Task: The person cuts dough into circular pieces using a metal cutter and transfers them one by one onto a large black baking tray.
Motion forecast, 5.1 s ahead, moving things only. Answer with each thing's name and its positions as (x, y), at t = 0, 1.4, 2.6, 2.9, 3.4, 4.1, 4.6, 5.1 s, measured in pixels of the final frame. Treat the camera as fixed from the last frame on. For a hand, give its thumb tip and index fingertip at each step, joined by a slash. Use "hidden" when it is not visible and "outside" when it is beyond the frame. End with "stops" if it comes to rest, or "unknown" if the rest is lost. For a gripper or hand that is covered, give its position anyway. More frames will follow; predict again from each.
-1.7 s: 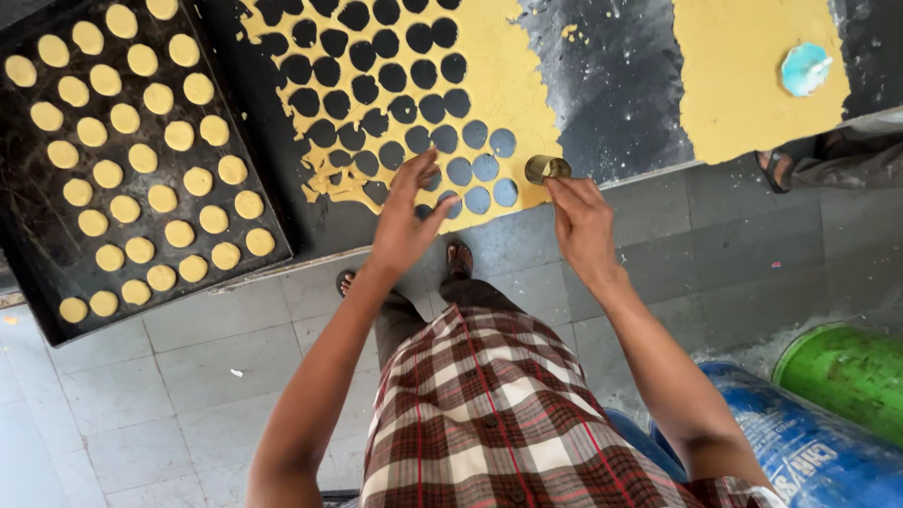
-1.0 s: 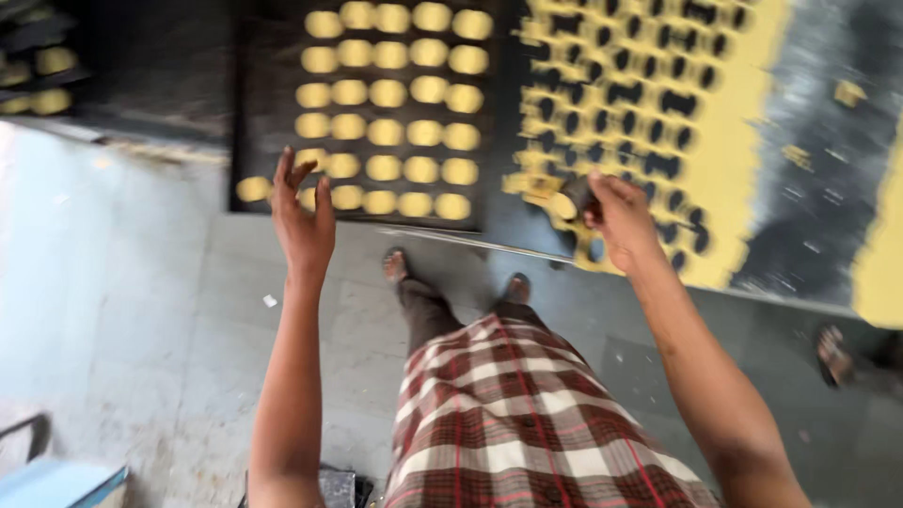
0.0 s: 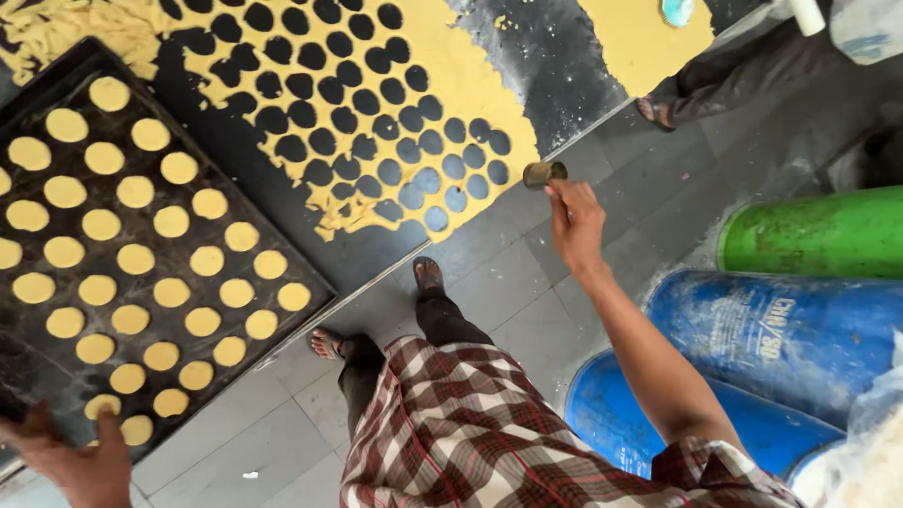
metal round cutter: (543, 174) (357, 194) (31, 327) (358, 149) (456, 56) outside (466, 37) (415, 43)
round dough piece: (103, 408) (143, 386) stops
round dough piece: hidden (77, 438) (116, 411) stops
round dough piece: hidden hidden (109, 364) (91, 370) (114, 363) stops
left hand: (107, 415)/(19, 418) (104, 431)/(44, 423) (138, 369)/(72, 357) (125, 366)/(69, 348) (108, 394)/(2, 403) (108, 394)/outside (103, 395)/outside (116, 404)/outside
right hand: (543, 189)/(543, 183) (368, 199)/(373, 198) (36, 323)/(69, 316) (368, 142)/(372, 143) (457, 51)/(459, 56) (10, 338)/(52, 327) (475, 52)/(470, 46) (399, 14)/(416, 33)

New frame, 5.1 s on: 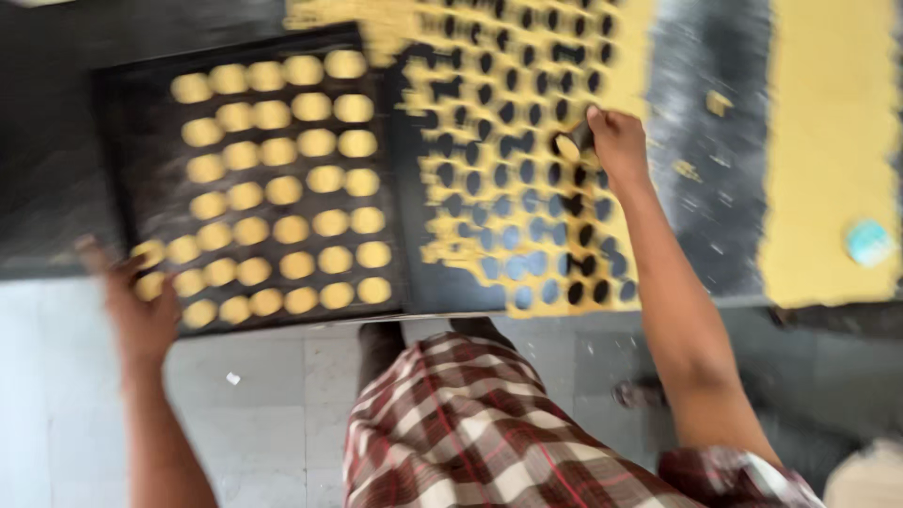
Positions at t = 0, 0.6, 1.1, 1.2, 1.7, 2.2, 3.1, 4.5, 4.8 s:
metal round cutter: (577, 138) (190, 171) (650, 252) (663, 235) (518, 196) (139, 177) (659, 245) (648, 120) (603, 126)
round dough piece: (567, 147) (195, 222) (188, 215) (187, 217) (203, 225) stops
round dough piece: hidden hidden hidden hidden hidden (178, 229) (154, 232) (184, 236) (184, 236)
left hand: (171, 282)/(92, 246) (209, 229)/(190, 211) (175, 216)/(154, 206) (171, 219)/(147, 209) (151, 265)/(112, 246) (175, 246)/(138, 213) (153, 250)/(125, 238) (201, 201)/(162, 173) (169, 232)/(146, 218)
right hand: (579, 110)/(583, 131) (202, 170)/(228, 178) (645, 262)/(650, 257) (655, 255)/(659, 245) (521, 176)/(524, 199) (149, 182)/(168, 185) (671, 244)/(671, 244) (645, 141)/(643, 129) (609, 96)/(604, 122)

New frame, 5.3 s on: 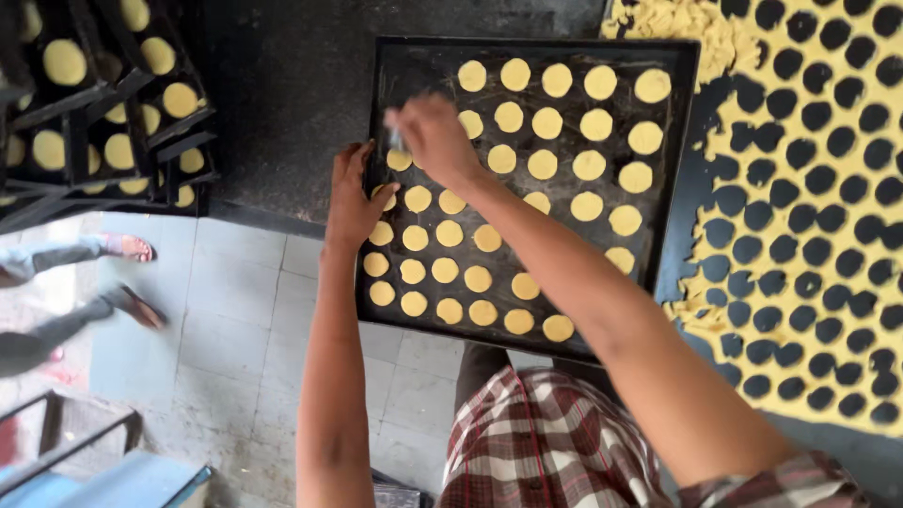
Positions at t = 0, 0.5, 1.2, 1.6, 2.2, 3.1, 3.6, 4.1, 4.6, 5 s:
metal round cutter: (399, 135) outside (831, 114) (391, 141) outside (522, 120) (717, 144) outside outside (463, 97)
round dough piece: (399, 158) (382, 155) (676, 170) (728, 198) stops
round dough piece: hidden hidden (813, 125) (606, 140) (372, 157) (393, 164) stops
round dough piece: hidden hidden hidden hidden hidden hidden hidden hidden outside (693, 75)
left hand: (393, 187)/(367, 143) (374, 175)/(359, 155) (638, 192)/(639, 169) (394, 195)/(374, 187) (389, 174)/(363, 143) (394, 145)/(385, 128) (418, 138)/(408, 123) (389, 162)/(368, 141) (363, 215)/(324, 184) (388, 166)/(342, 107)
right hand: (391, 113)/(415, 128) outside (866, 82)/(843, 116) (395, 125)/(405, 133) outside (539, 102)/(552, 124) (745, 143)/(723, 157) outside outside (472, 78)/(481, 98)

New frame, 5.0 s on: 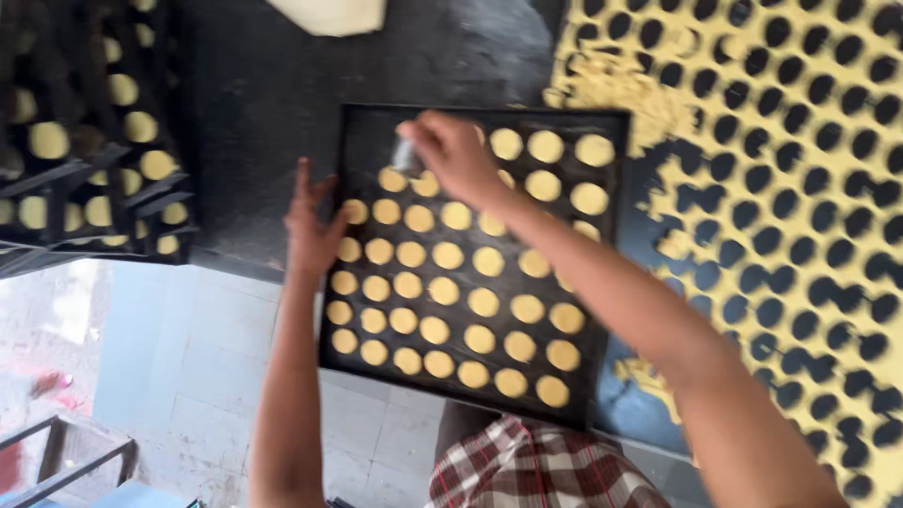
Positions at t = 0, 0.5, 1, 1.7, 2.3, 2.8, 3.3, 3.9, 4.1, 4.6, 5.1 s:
metal round cutter: (406, 152) (659, 137) outside (549, 186) (709, 142) hidden hidden (369, 140) (388, 113) (592, 309) (594, 290)
large black baking tray: (468, 257) (468, 257) (468, 257) (468, 257) (468, 257) (468, 257) (468, 257) (468, 257) (468, 257) (457, 254) (238, 298)
round dough piece: (374, 320) (374, 320) (374, 320) (374, 320) (374, 320) (374, 320) (374, 320) (374, 320) (374, 320) (374, 313) (149, 438)
round dough piece: (340, 312) (340, 312) (340, 312) (340, 312) (340, 312) (340, 312) (340, 312) (340, 312) (340, 312) (341, 304) (90, 430)
round dough piece: (375, 288) (375, 288) (375, 288) (375, 288) (375, 288) (375, 288) (375, 288) (375, 288) (375, 288) (378, 280) (137, 374)
round dough piece: (343, 282) (343, 282) (343, 282) (343, 282) (343, 282) (343, 282) (343, 282) (343, 282) (343, 282) (343, 274) (74, 372)
round dough piece: (378, 251) (378, 251) (378, 251) (378, 251) (378, 251) (378, 251) (378, 251) (378, 251) (378, 251) (385, 239) (136, 285)
round dough piece: (347, 250) (347, 250) (347, 250) (347, 250) (347, 250) (347, 250) (347, 250) (347, 250) (347, 250) (349, 238) (63, 297)
round dough piece: (385, 212) (385, 212) (385, 212) (385, 212) (385, 212) (385, 212) (385, 212) (385, 212) (385, 212) (391, 201) (116, 208)
round dough piece: (354, 212) (354, 212) (354, 212) (354, 212) (354, 212) (354, 212) (354, 212) (354, 212) (354, 212) (357, 199) (52, 214)
round dough piece: (392, 179) (392, 179) (392, 179) (392, 179) (392, 179) (392, 179) (392, 179) (392, 179) (392, 179) (397, 169) (102, 143)
round dough piece: (635, 127) (356, 178) (357, 185) (357, 185) (357, 185) (357, 185) (357, 185) (357, 185) (357, 185) (361, 170) (20, 160)
round dough piece: hidden hidden hidden (552, 209) (392, 154) (396, 155) (396, 155) (396, 155) (396, 155) (402, 138) (76, 77)
round dough piece: hidden hidden hidden hidden hidden hidden hidden hidden (347, 149) (356, 144) outside
left hand: (347, 213)/(299, 161) (361, 187)/(321, 132) unknown
right hand: (412, 136)/(427, 152) (690, 137)/(674, 126) outside (549, 162)/(549, 176) (735, 143)/(727, 149) unknown

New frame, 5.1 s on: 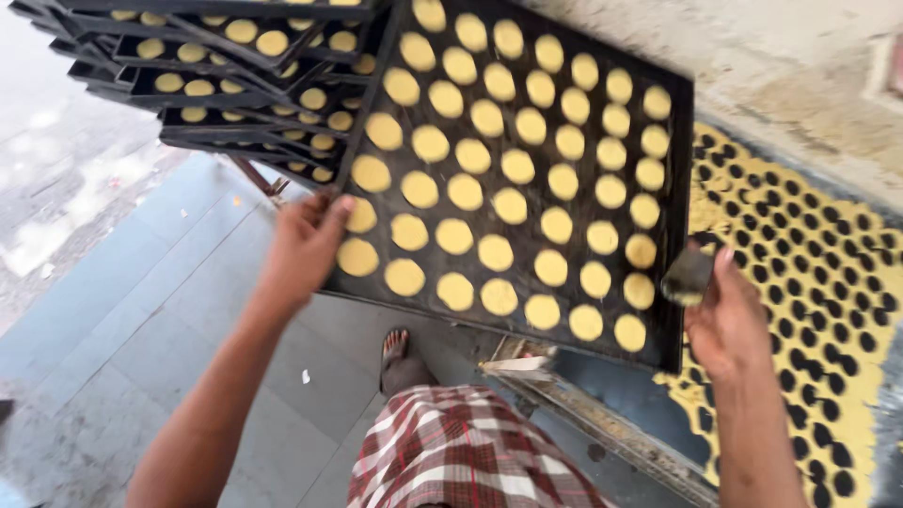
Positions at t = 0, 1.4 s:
left hand: (348, 202)/(354, 207) (404, 115)/(414, 78)
right hand: (727, 255)/(691, 250) (493, 246)/(514, 238)

